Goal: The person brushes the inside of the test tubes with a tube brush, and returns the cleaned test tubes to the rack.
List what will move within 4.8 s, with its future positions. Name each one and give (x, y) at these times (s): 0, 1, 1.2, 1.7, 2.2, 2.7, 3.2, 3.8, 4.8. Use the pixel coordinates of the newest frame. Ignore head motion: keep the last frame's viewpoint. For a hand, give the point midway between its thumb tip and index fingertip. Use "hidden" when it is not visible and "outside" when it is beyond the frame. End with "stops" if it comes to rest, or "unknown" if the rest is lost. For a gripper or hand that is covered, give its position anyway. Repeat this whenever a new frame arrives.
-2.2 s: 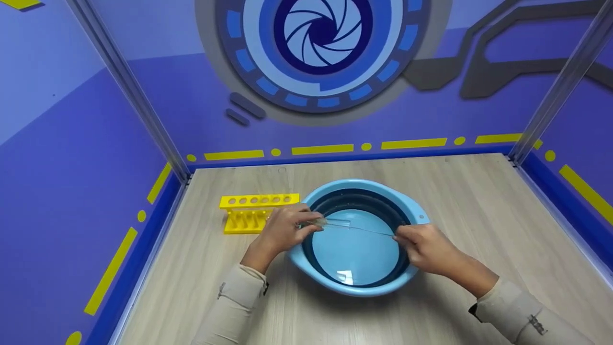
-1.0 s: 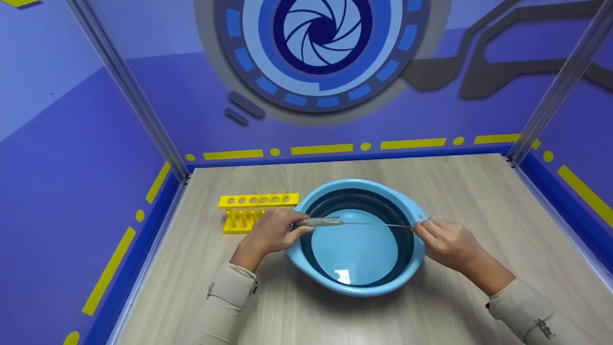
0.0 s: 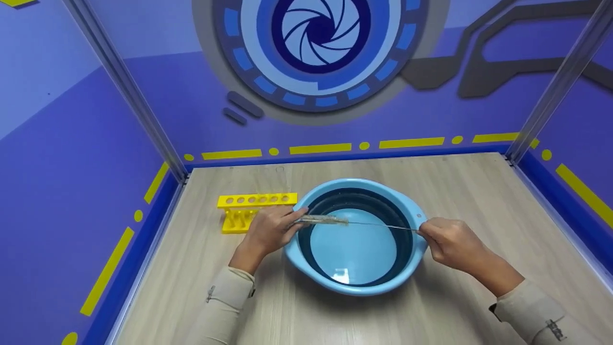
wire tube brush with bristles: (364, 223) (371, 223) (371, 223) (373, 221) (370, 219) (365, 223) (360, 226) (349, 226) (333, 228)
clear glass test tube: (296, 218) (291, 219) (292, 220) (293, 219) (293, 217) (292, 219) (293, 219) (307, 219) (315, 223)
left hand: (311, 220) (308, 220) (311, 221) (312, 219) (312, 217) (311, 220) (314, 222) (328, 223) (336, 225)
right hand: (420, 238) (428, 233) (431, 234) (432, 236) (429, 237) (424, 237) (419, 238) (398, 240) (382, 249)

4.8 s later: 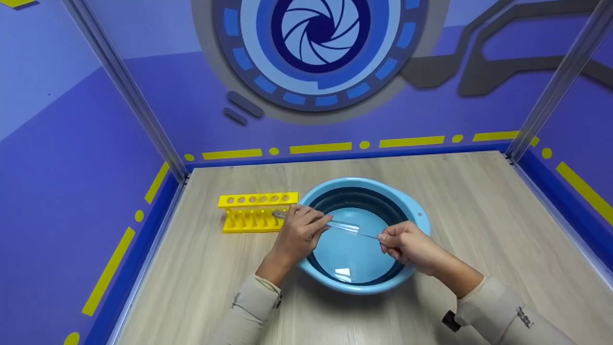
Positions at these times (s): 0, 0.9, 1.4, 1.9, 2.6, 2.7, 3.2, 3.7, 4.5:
left hand: (336, 224) (335, 233) (335, 223) (335, 227) (339, 231) (338, 232) (337, 235) (337, 234) (322, 231)
right hand: (383, 248) (380, 244) (382, 247) (379, 241) (385, 250) (385, 250) (386, 252) (389, 251) (397, 248)

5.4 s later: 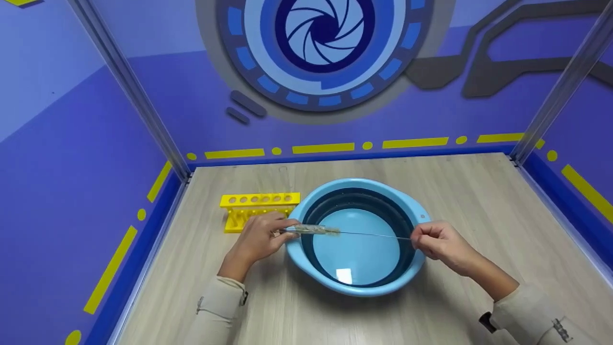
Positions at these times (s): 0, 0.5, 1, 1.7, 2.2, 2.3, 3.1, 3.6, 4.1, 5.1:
wire tube brush with bristles: (356, 234) (362, 233) (389, 220) (379, 234) (374, 233) stops
clear glass test tube: (280, 227) (267, 226) (252, 228) (256, 225) (244, 212) (243, 210) (237, 202) (242, 201) (244, 193) (249, 195)
left hand: (303, 231) (294, 229) (273, 233) (275, 229) (261, 214) (259, 211) (253, 199) (257, 196) (258, 186) (260, 191)
right hand: (417, 246) (422, 247) (440, 244) (422, 247) (419, 249) stops

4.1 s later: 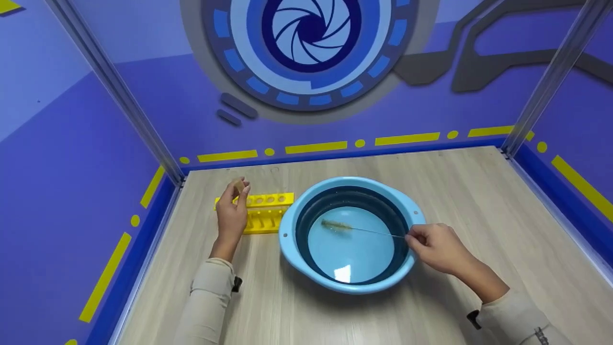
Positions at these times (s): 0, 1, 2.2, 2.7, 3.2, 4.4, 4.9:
wire tube brush with bristles: (364, 230) (365, 230) (363, 227) (364, 228) (370, 229) (376, 209) (379, 201)
left hand: (251, 188) (253, 193) (254, 197) (254, 196) (252, 192) (258, 179) (250, 170)
right hand: (409, 245) (409, 244) (408, 241) (409, 240) (415, 234) (434, 214) (438, 212)

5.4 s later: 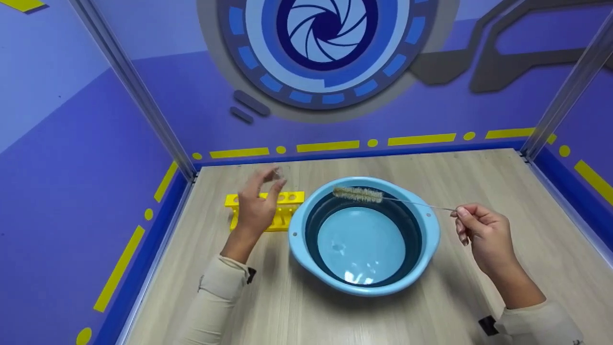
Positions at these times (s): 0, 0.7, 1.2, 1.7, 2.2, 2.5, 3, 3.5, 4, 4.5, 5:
wire tube brush with bristles: (396, 199) (397, 204) (392, 208) (389, 211) (381, 214) (374, 215) (368, 218) (364, 218) (352, 220) (350, 221) (346, 223)
clear glass test tube: (266, 192) (288, 210) (290, 212) (291, 213) (294, 218) (294, 219) (298, 220) (301, 219) (310, 219) (315, 220) (320, 222)
left hand: (286, 178) (322, 204) (328, 208) (330, 211) (335, 216) (337, 217) (341, 220) (345, 220) (352, 222) (358, 222) (364, 224)
right hand: (456, 215) (456, 218) (453, 221) (452, 220) (444, 218) (436, 221) (427, 224) (425, 224) (407, 227) (397, 228) (386, 231)

